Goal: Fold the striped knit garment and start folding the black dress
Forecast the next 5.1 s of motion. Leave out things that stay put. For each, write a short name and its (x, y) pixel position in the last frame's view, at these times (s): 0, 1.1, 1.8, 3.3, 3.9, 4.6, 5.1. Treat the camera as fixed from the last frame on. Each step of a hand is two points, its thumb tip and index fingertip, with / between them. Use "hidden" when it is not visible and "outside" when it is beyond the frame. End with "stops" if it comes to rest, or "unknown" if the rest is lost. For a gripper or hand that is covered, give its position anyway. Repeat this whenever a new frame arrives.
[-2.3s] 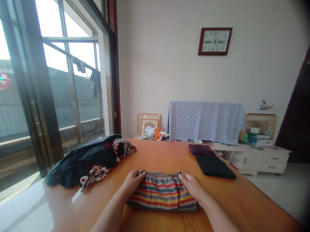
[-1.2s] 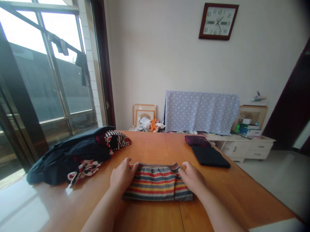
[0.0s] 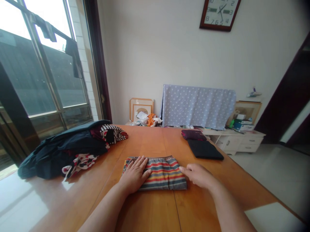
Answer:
multicolored striped knit garment: (156, 173) (156, 174) (154, 175) (160, 179) (161, 180) (147, 176) (136, 178)
left hand: (151, 171)/(148, 159) (155, 180)/(149, 159) (148, 171)/(143, 158) (138, 164)/(135, 159) (163, 177)/(163, 165) (148, 161)/(151, 156) (123, 149)/(134, 153)
right hand: (180, 167)/(188, 176) (164, 167)/(162, 158) (162, 173)/(163, 161) (178, 173)/(176, 167) (179, 175)/(178, 170) (156, 154)/(155, 154) (137, 155)/(134, 158)

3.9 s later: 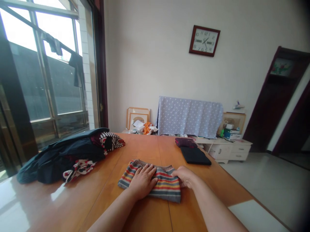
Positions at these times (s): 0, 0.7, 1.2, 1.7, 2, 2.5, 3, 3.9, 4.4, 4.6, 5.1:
multicolored striped knit garment: (156, 182) (144, 178) (133, 181) (136, 176) (134, 174) (135, 173) (144, 180) (151, 184) (158, 190) (163, 190) (167, 186)
left hand: (158, 179)/(158, 169) (145, 164)/(148, 160) (123, 154)/(132, 159) (133, 165)/(133, 161) (129, 158)/(132, 161) (127, 156)/(131, 161) (128, 151)/(140, 155) (131, 167)/(131, 168) (146, 160)/(144, 163) (153, 159)/(154, 157) (161, 164)/(162, 173)
right hand: (171, 177)/(171, 174) (151, 159)/(151, 159) (135, 160)/(132, 163) (151, 154)/(149, 155) (127, 173)/(129, 164) (125, 175)/(127, 165) (151, 162)/(158, 153) (169, 185)/(168, 182) (176, 203)/(176, 202) (177, 207)/(177, 207) (163, 201)/(156, 192)

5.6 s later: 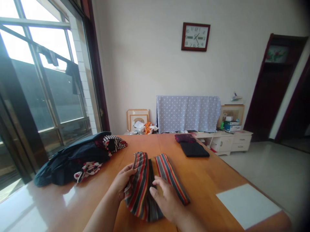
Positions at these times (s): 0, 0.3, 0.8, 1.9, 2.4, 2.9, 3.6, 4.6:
multicolored striped knit garment: (153, 184) (145, 189) (147, 189) (148, 188) (149, 189) (151, 186) (180, 175) (178, 179)
left hand: (138, 173)/(138, 166) (122, 180)/(122, 178) (126, 180)/(124, 180) (126, 182)/(124, 180) (126, 181)/(125, 180) (133, 168)/(132, 167) (171, 150)/(173, 147) (188, 168)/(186, 171)
right hand: (153, 190)/(153, 186) (158, 185)/(159, 184) (173, 174)/(173, 173) (170, 173)/(173, 174) (170, 172)/(174, 174) (174, 173)/(174, 172) (188, 199)/(190, 201) (211, 185)/(211, 184)

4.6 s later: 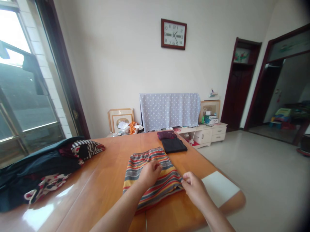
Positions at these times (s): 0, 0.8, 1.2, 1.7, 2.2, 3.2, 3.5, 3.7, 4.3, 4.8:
multicolored striped knit garment: (153, 179) (150, 178) (145, 176) (149, 180) (134, 183) (118, 187) (123, 185) (124, 185) (118, 184) (117, 186)
left hand: (161, 167)/(160, 169) (155, 174)/(153, 174) (161, 177)/(160, 171) (149, 177)/(152, 167) (114, 181)/(121, 170) (44, 222)/(47, 208) (45, 221)/(48, 215) (43, 219)/(46, 218) (51, 204)/(58, 192) (74, 201)/(79, 199)
right hand: (183, 180)/(184, 179) (174, 167)/(173, 172) (166, 167)/(160, 170) (160, 149)/(161, 160) unknown

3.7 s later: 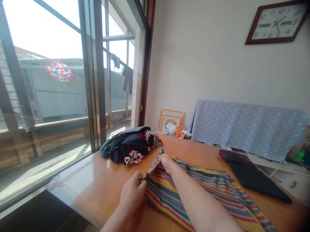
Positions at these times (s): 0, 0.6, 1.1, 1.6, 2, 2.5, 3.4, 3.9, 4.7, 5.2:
multicolored striped knit garment: (199, 195) (192, 190) (188, 190) (186, 190) (189, 191) (189, 196) (192, 196) (201, 199) (216, 204) (212, 203)
left hand: (142, 183)/(143, 183) (148, 176)/(150, 167) (157, 181)/(159, 182) (157, 181)/(158, 181) (157, 182)/(158, 180) (149, 165)/(147, 165) (158, 171)/(153, 167) unknown
right hand: (157, 158)/(157, 158) (173, 153)/(174, 155) (171, 158)/(169, 158) (170, 159)/(169, 156) (171, 164)/(171, 157) (209, 176)/(203, 171) (246, 186)/(237, 181) (249, 185)/(238, 180) (252, 184)/(240, 179) (248, 185)/(238, 184)

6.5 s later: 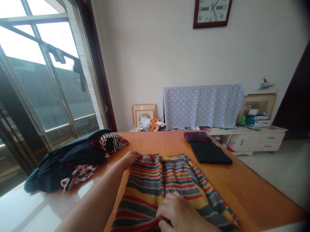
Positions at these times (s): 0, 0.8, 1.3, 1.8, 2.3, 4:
multicolored striped knit garment: (169, 188) (170, 188) (172, 188) (172, 191) (171, 199) (167, 199)
left hand: (142, 158)/(142, 158) (142, 155)/(143, 153) (157, 160)/(156, 157) (154, 155)/(154, 150) (151, 188)/(147, 174) (142, 185)/(141, 173)
right hand: (163, 226)/(160, 224) (160, 231)/(163, 229) (164, 227)/(160, 218) outside/(159, 221) outside/(157, 223) (201, 184)/(209, 187)

